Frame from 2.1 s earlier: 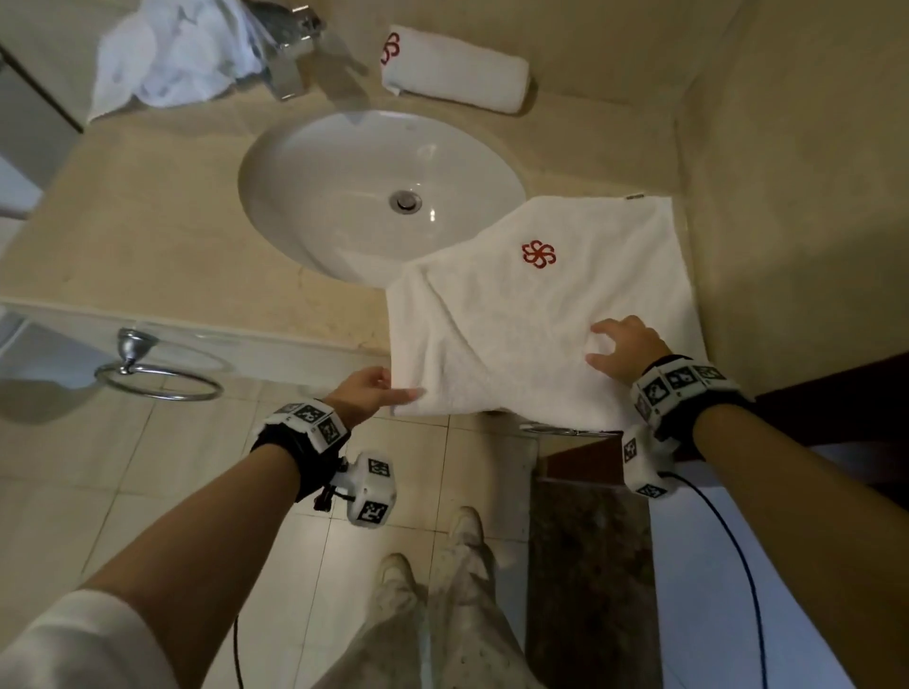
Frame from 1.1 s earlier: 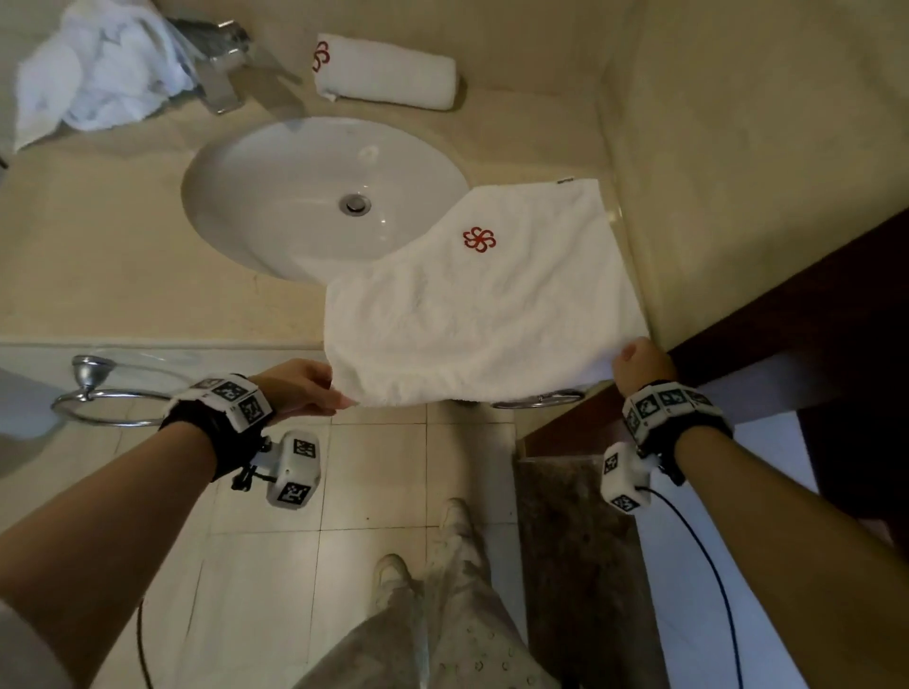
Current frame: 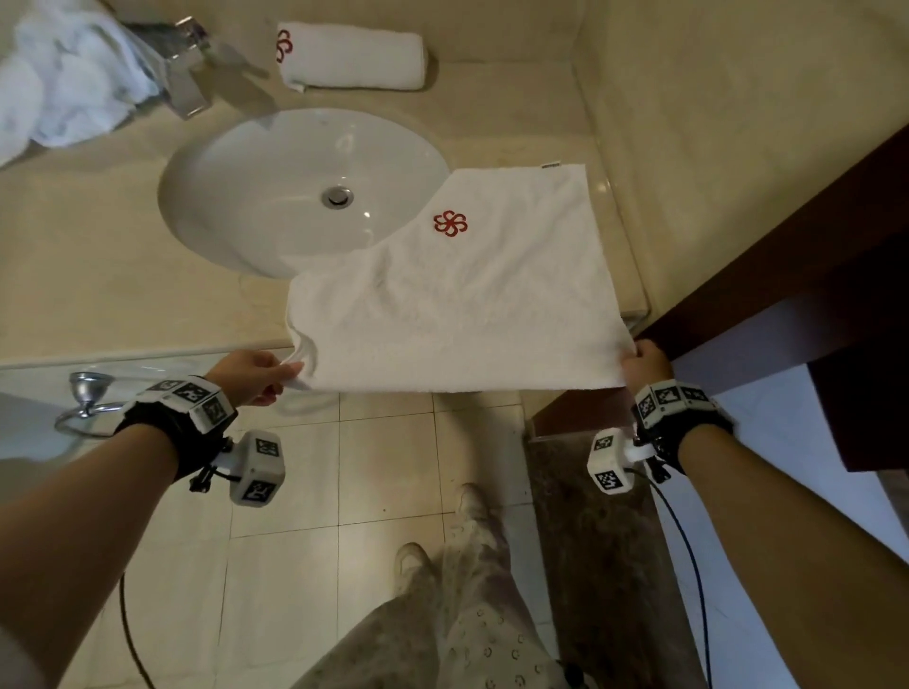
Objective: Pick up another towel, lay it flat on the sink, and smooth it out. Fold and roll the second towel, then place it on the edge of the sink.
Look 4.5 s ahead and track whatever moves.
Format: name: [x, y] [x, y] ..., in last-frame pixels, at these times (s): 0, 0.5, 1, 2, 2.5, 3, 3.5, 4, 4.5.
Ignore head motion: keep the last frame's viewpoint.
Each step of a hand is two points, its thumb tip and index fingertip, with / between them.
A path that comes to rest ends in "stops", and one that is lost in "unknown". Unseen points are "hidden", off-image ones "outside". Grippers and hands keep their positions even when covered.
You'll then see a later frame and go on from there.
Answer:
white towel with red flower logo: [464, 290] [461, 289] [450, 282] [463, 274] [457, 259] [457, 276] [466, 264] [523, 251] [500, 261]
left hand: [302, 364]/[286, 383] [309, 384]/[292, 393] [310, 268]/[292, 270] [353, 214]/[310, 199] [302, 282]/[294, 295] [325, 361]/[316, 362] [341, 258]/[339, 258] [562, 309]/[546, 317] [455, 291]/[462, 241]
right hand: [628, 351]/[625, 355] [614, 343]/[618, 341] [584, 225]/[591, 224] [570, 162]/[582, 155] [495, 239]/[500, 233] [472, 304]/[475, 278] [533, 260]/[533, 262] [629, 249]/[609, 277] [518, 320]/[538, 293]

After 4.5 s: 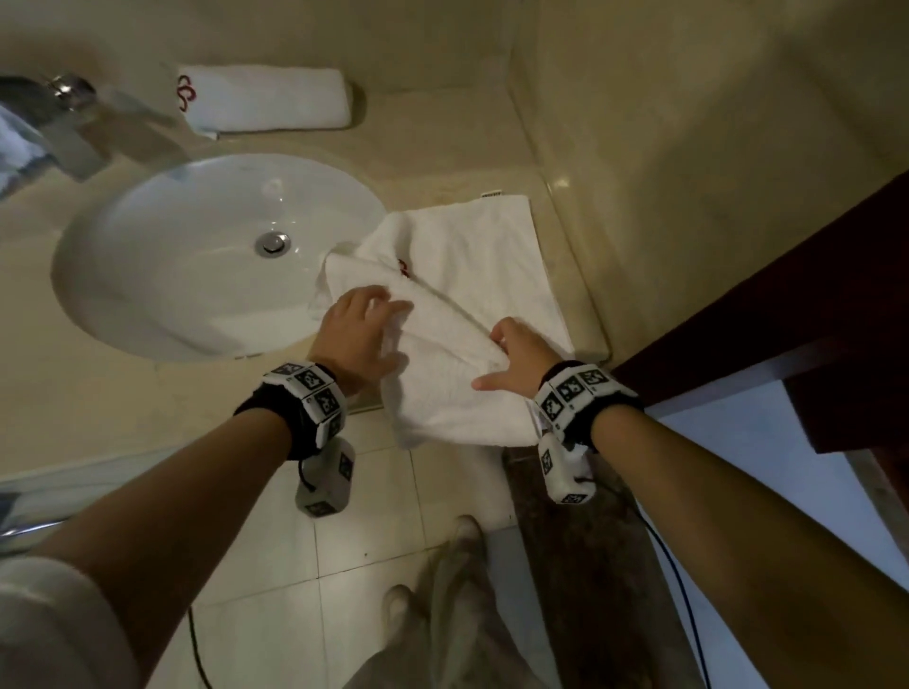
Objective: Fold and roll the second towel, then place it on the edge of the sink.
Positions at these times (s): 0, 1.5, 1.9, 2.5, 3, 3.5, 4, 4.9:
white towel with red flower logo: [447, 320] [468, 309] [465, 312] [461, 300] [470, 309] [463, 307] [463, 289] [466, 307]
left hand: [402, 358]/[404, 302] [424, 181]/[424, 204] [407, 234]/[416, 219] [411, 220]/[415, 207] [418, 225]/[399, 225] [409, 210]/[378, 217] [406, 203]/[398, 208] [416, 203]/[399, 203]
right hand: [474, 383]/[493, 346] [514, 251]/[518, 265] [499, 222]/[514, 219] [511, 200]/[508, 197] [517, 237]/[516, 255] [512, 234]/[524, 241] [523, 158]/[523, 176] [512, 194]/[519, 201]

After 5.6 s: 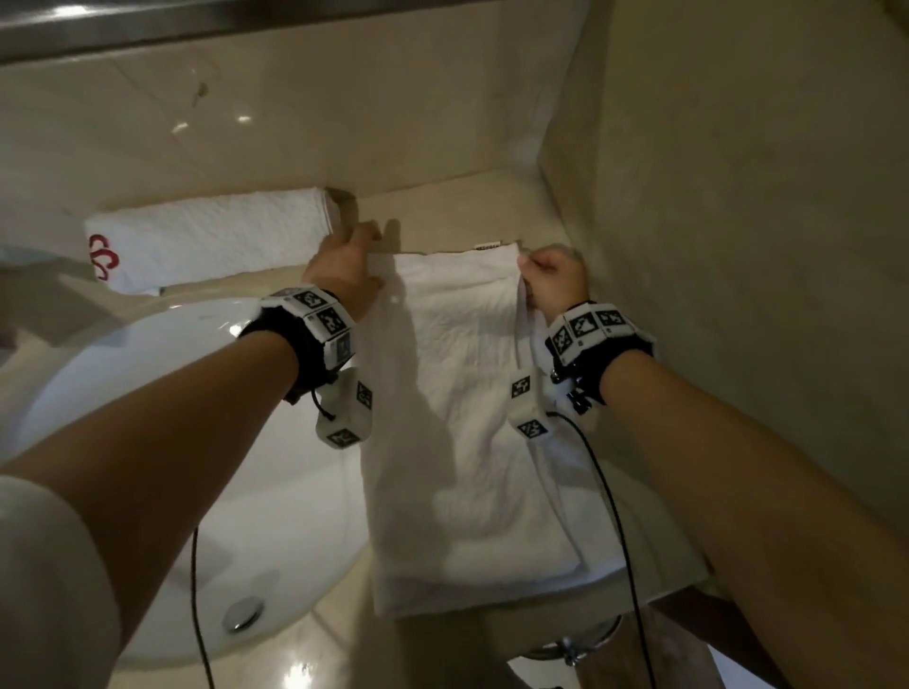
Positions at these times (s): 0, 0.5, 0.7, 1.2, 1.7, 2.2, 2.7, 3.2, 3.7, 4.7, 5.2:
white towel with red flower logo: [466, 429] [456, 429] [458, 441] [464, 467] [470, 520] [470, 524] [483, 506] [494, 504] [507, 508] [485, 485] [493, 486]
left hand: [377, 281]/[372, 234] [372, 365]/[361, 302] [404, 424]/[377, 356] [401, 612]/[402, 563] [383, 595]/[371, 620] [407, 620]/[390, 620] [427, 606]/[420, 559] [438, 640]/[464, 604] [431, 640]/[433, 574] [395, 426]/[377, 431] [417, 324]/[400, 285]
right hand: [517, 262]/[517, 271] [525, 437]/[538, 457] [530, 506]/[546, 510] [547, 521]/[567, 547] [554, 502]/[558, 526] [582, 483]/[579, 490] [637, 509]/[639, 513] [654, 527]/[650, 516] [641, 568]/[647, 597] [541, 451]/[552, 432] [558, 351]/[565, 354]

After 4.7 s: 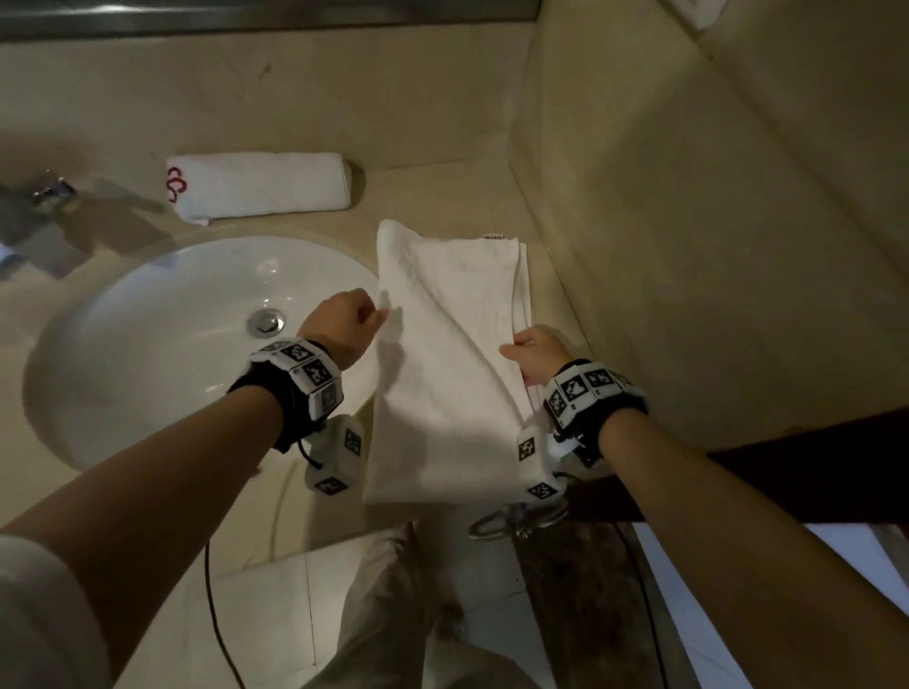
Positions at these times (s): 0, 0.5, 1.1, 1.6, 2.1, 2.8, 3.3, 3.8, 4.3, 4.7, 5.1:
white towel with red flower logo: [452, 369] [459, 380] [467, 378] [469, 374] [454, 294] [457, 289] [462, 300] [459, 298] [457, 325] stops
left hand: [383, 305]/[369, 317] [405, 251]/[395, 226] [405, 272]/[401, 229] [429, 270]/[409, 224] [400, 206]/[369, 182] [426, 379]/[399, 338] [397, 405]/[395, 394] [409, 406]/[416, 375] [415, 407]/[424, 389] [438, 425]/[423, 396] [427, 398]/[424, 385]
right hand: [496, 345]/[508, 341] [514, 282]/[521, 286] [520, 262]/[535, 259] [508, 301]/[519, 308] [502, 248]/[516, 260] [530, 358]/[536, 372] [540, 378]/[555, 398] [496, 409]/[496, 383] [515, 384]/[520, 390] [523, 404]/[505, 401] [517, 401]/[501, 378]

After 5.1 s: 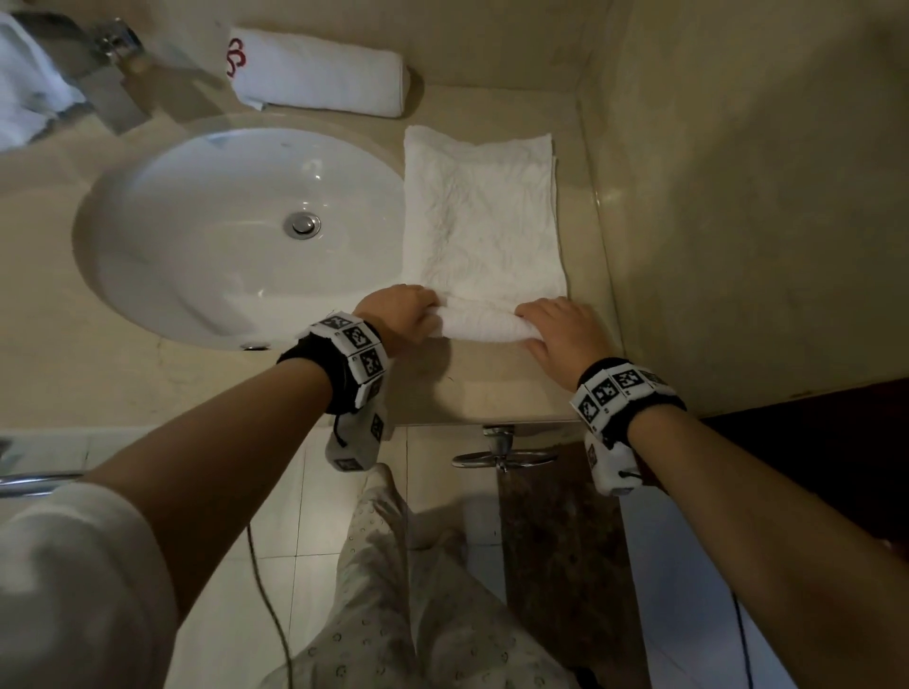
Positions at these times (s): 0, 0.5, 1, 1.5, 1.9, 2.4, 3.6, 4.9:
white towel with red flower logo: [481, 244] [490, 273] [490, 267] [487, 289] [483, 281] [475, 277] [482, 228] [470, 90]
left hand: [436, 313]/[436, 303] [423, 316]/[416, 303] [434, 318]/[434, 288] [431, 283]/[414, 272] [437, 311]/[437, 266] [452, 268]/[439, 271] [439, 257]/[474, 191] [431, 110]/[451, 56]
right hand: [525, 338]/[514, 313] [513, 319]/[521, 320] [514, 343]/[518, 312] [515, 299]/[532, 304] [497, 292]/[518, 282] [492, 260]/[515, 247] [506, 251]/[509, 198] [503, 104]/[502, 68]

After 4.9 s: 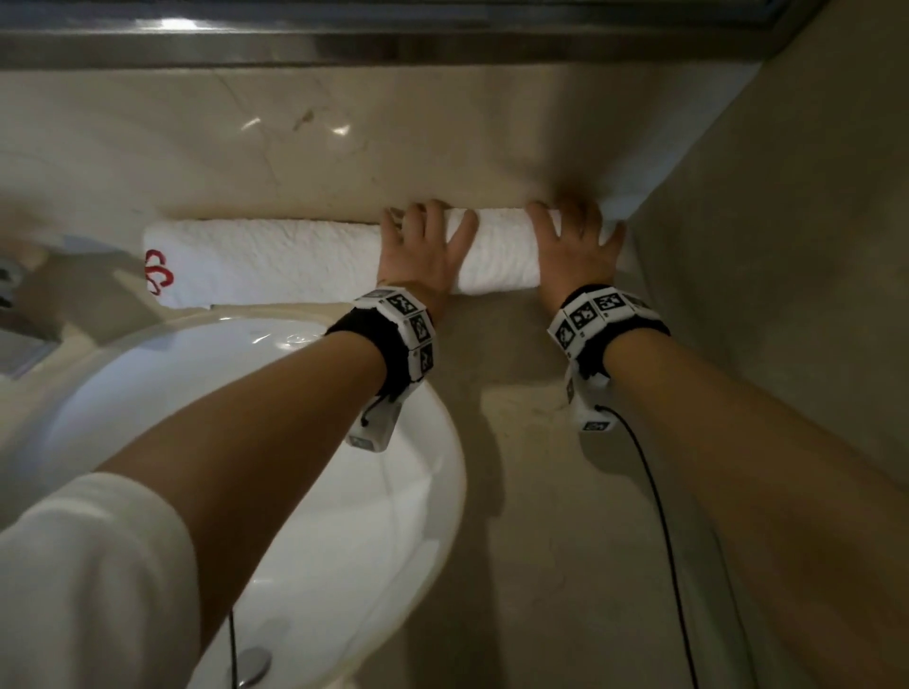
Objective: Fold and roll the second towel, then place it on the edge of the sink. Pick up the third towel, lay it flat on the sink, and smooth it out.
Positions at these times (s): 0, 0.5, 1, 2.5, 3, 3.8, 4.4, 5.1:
white towel with red flower logo: outside outside outside outside [369, 661] outside [507, 599] [561, 480]
left hand: [445, 277]/[468, 208] [396, 236]/[386, 193] outside outside unknown
right hand: [540, 256]/[536, 207] [494, 249]/[470, 218] outside unknown

